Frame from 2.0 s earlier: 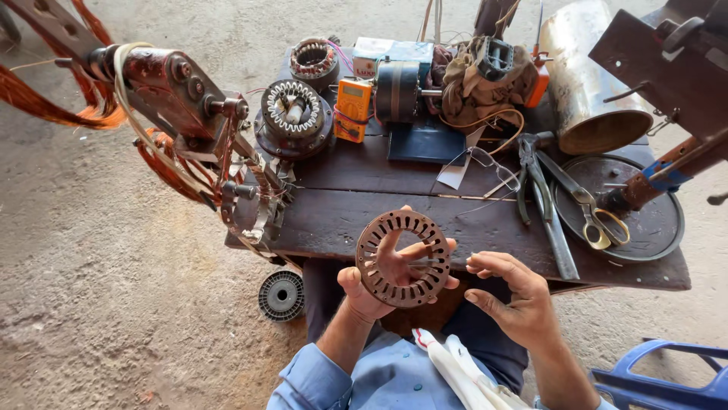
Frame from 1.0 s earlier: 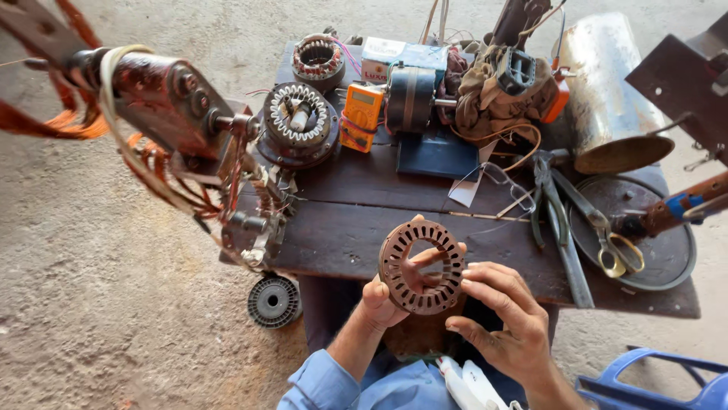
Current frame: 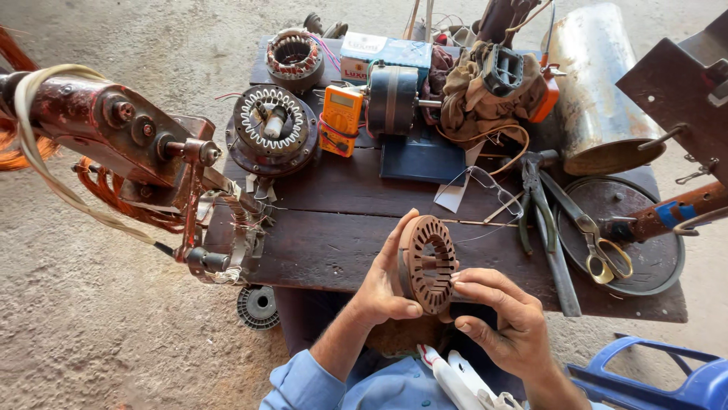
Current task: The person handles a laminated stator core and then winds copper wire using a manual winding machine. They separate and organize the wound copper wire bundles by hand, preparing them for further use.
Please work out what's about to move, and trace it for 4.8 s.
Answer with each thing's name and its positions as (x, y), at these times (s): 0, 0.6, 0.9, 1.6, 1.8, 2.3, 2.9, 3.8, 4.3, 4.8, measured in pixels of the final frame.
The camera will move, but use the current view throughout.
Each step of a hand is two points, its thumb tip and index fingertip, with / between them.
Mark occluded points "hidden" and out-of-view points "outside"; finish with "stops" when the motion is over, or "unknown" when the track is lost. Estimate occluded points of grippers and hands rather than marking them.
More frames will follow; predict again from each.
rusty slotted stator core ring: (428, 264) (421, 258) (415, 261) (417, 264) (424, 268) (436, 267) (428, 266) (439, 277) (432, 288) (417, 267)
left hand: (422, 310)/(412, 212) (434, 314)/(391, 209) (424, 310)/(381, 217) (419, 312)/(388, 242) (428, 317)/(376, 249) (402, 300)/(398, 256) (399, 284)/(402, 257) (393, 326)/(384, 230) (406, 330)/(396, 235) (441, 323)/(387, 217)
right hand: (456, 325)/(457, 287) (442, 309)/(439, 262) (444, 295)/(434, 266) (451, 290)/(436, 269) (465, 294)/(445, 272) (473, 296)/(454, 273) (453, 285)/(463, 246) (456, 288)/(481, 286) (450, 304)/(475, 302) (442, 318)/(451, 278)

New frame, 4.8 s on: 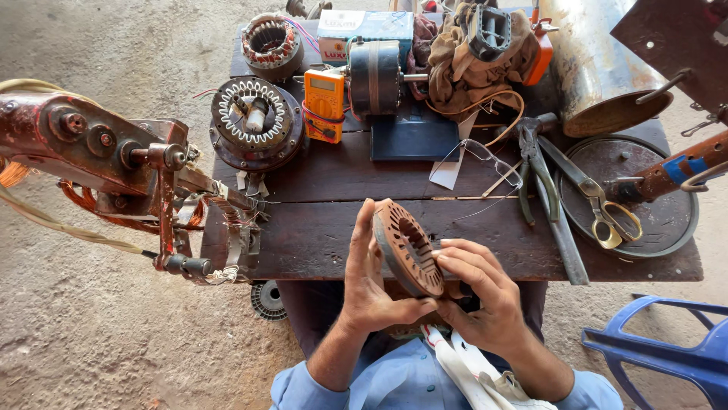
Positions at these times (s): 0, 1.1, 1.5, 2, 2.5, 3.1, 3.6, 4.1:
rusty slotted stator core ring: (407, 249) (436, 248) (428, 248) (394, 235) (414, 220) (357, 195) (300, 231) (237, 231)
left hand: (434, 304)/(371, 202) (451, 316)/(372, 215) (436, 298)/(368, 207) (360, 253)/(339, 209) (376, 238)/(359, 201) (303, 276)/(300, 265) (181, 256)/(159, 218) (179, 250)/(172, 217)
right hand: (438, 298)/(442, 258) (483, 281)/(481, 216) (472, 280)/(458, 232) (428, 254)/(422, 218) (447, 242)/(450, 210) (361, 227)/(375, 189) (297, 265)/(289, 239) (230, 269)/(219, 240)

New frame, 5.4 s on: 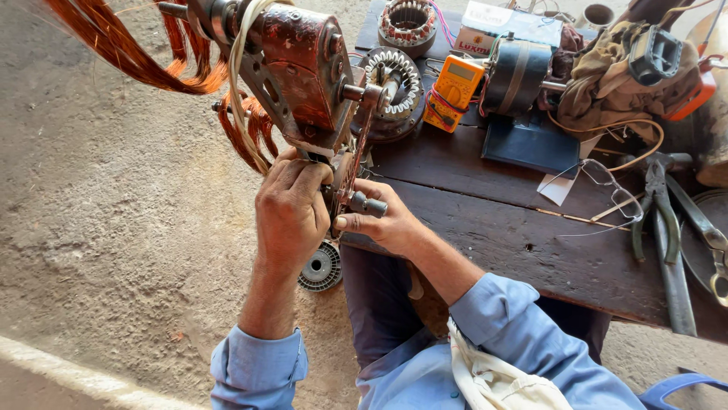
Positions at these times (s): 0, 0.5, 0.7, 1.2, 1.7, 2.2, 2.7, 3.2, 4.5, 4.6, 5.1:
large copper wire coil bundle: (142, 48) (142, 48) (142, 48) (142, 48) (142, 48) (142, 48) (142, 48) outside outside outside outside
left hand: (314, 179)/(326, 174) (311, 181)/(325, 174) (311, 181)/(324, 172) (311, 179)/(324, 173) (306, 185)/(321, 172) outside outside (18, 9)/(122, 7) outside outside outside
right hand: (337, 223)/(327, 194) (336, 220)/(326, 195) (334, 219)/(325, 198) (333, 221)/(325, 201) (330, 220)/(324, 196) (503, 222)/(502, 192) (558, 248)/(557, 227) (544, 239)/(542, 216) outside outside outside

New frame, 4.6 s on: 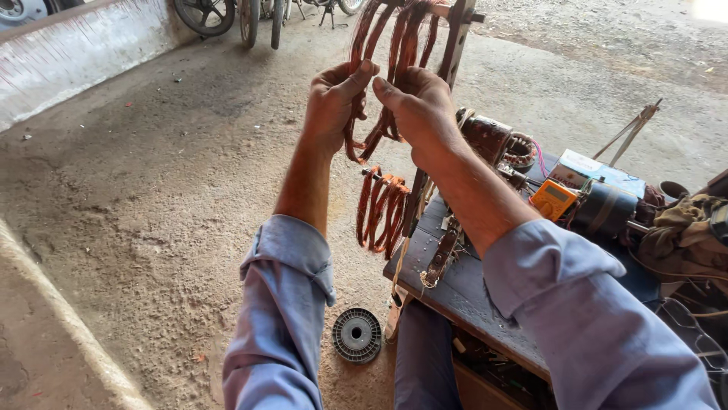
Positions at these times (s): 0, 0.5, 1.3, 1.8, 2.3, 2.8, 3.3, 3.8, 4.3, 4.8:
large copper wire coil bundle: (387, 71) (376, 64) (302, 88) (717, 254) (673, 337) (617, 320) (632, 310) (602, 310) (627, 307) (679, 330)
left hand: (374, 52)/(381, 57) (370, 29)/(378, 32) (300, 85)/(307, 78) (724, 323)/(720, 289) (669, 330)/(674, 328) (607, 313)/(607, 309) (619, 309)/(619, 304) (586, 293)/(592, 293) (611, 300)/(602, 288) (565, 272)/(573, 286)
right hand: (376, 78)/(386, 76) (361, 63)/(355, 52) (306, 111)/(294, 100) (682, 339)/(678, 279) (689, 360)/(661, 338) outside (620, 333)/(622, 323) (721, 335)/(712, 332) (622, 335)/(627, 320) (673, 332)/(673, 321)

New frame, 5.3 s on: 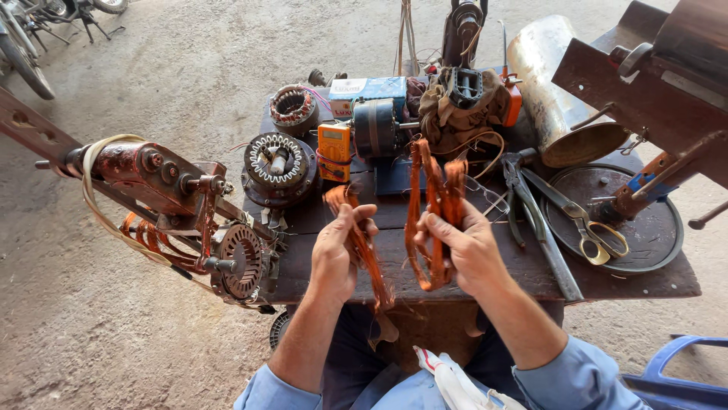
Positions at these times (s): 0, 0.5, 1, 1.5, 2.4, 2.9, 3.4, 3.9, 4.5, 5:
large copper wire coil bundle: (432, 222) (484, 188) (435, 206) (422, 220) (505, 186) (541, 150) (535, 156) (539, 166) (571, 158) (571, 158)
left hand: (344, 209)/(371, 212) (280, 213)/(303, 226) (314, 193)/(373, 185) (434, 200)/(439, 190) (519, 162)/(534, 144) (585, 73)/(597, 72) (584, 91)/(561, 130) (571, 107)/(521, 116) (320, 308)/(315, 289) (119, 286)/(68, 275)
right hand: (432, 218)/(430, 210) (486, 191)/(484, 184) (442, 217)/(437, 208) (450, 231)/(444, 215) (555, 208)/(549, 180) (559, 184)/(591, 150) (578, 170)/(601, 149) (570, 198)/(597, 172) (496, 282)/(510, 269) (300, 337)/(295, 321)

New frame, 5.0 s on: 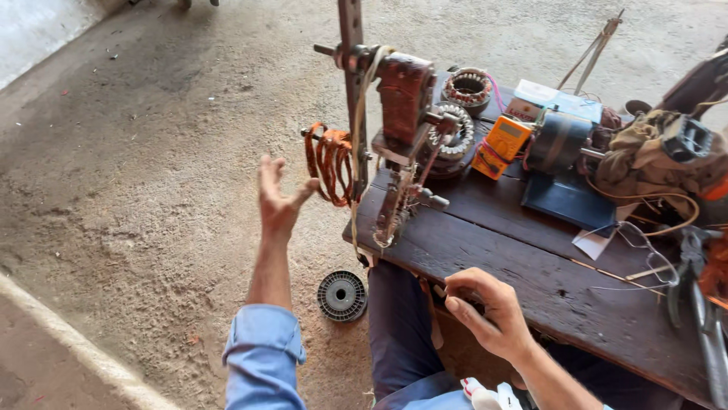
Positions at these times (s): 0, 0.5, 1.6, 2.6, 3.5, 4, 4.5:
small copper wire coil bundle: (331, 165) (336, 157) (310, 289) (560, 251) (527, 247) (526, 240) (574, 244)
left hand: (312, 181)/(261, 154) (351, 165)/(344, 149) (316, 274)/(306, 250) (580, 236)/(589, 214) (542, 221)/(555, 213) (539, 200)/(553, 191) (590, 200)/(605, 192)
right hand: (451, 301)/(450, 284) (438, 317)/(433, 311) (481, 312)/(473, 304) (604, 277)/(588, 266) outside (695, 296)/(652, 281) (556, 280)/(557, 264)

